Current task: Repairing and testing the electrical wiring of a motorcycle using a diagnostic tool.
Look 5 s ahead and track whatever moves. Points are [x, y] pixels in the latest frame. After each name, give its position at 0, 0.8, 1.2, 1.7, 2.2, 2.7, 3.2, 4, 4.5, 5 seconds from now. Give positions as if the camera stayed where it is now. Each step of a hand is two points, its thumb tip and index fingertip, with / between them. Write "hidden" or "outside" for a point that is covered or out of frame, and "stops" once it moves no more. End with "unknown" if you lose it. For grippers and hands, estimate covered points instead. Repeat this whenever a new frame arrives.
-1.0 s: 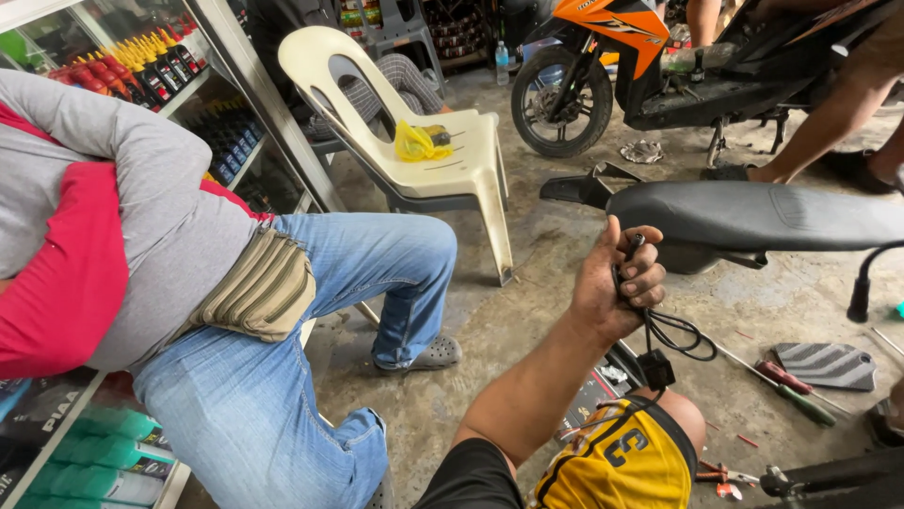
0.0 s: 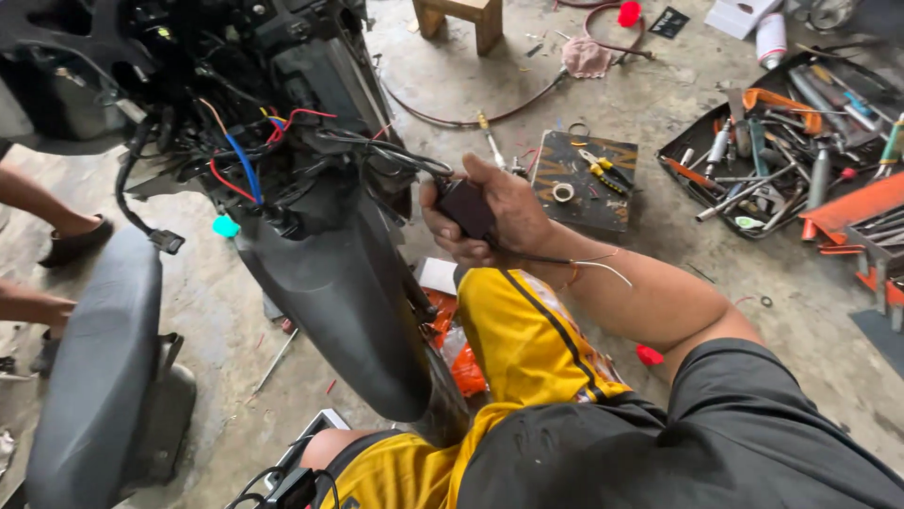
black wired module with coiled cable: [292, 489] [345, 447] [344, 459] [361, 424] [384, 431] [379, 462] [385, 464] [370, 503] [392, 494] [392, 492]
black wired module with coiled cable: [466, 208] [531, 317] [539, 314] [528, 307] stops
left hand: [100, 466]/[124, 507] [163, 493]/[146, 456] [167, 482]/[145, 461] [142, 474]/[183, 420] outside/[227, 445] outside/[227, 473] [321, 474]/[299, 447] [305, 497]/outside outside [466, 459]/[443, 434]
right hand: [469, 158]/[427, 202] [521, 336]/[523, 303] [566, 311]/[558, 287] [588, 298]/[592, 251] [398, 457]/[358, 397] [408, 477]/[373, 444] [402, 471]/[378, 449] [422, 447]/[397, 460] [469, 434]/[470, 426] [465, 437]/[460, 428]

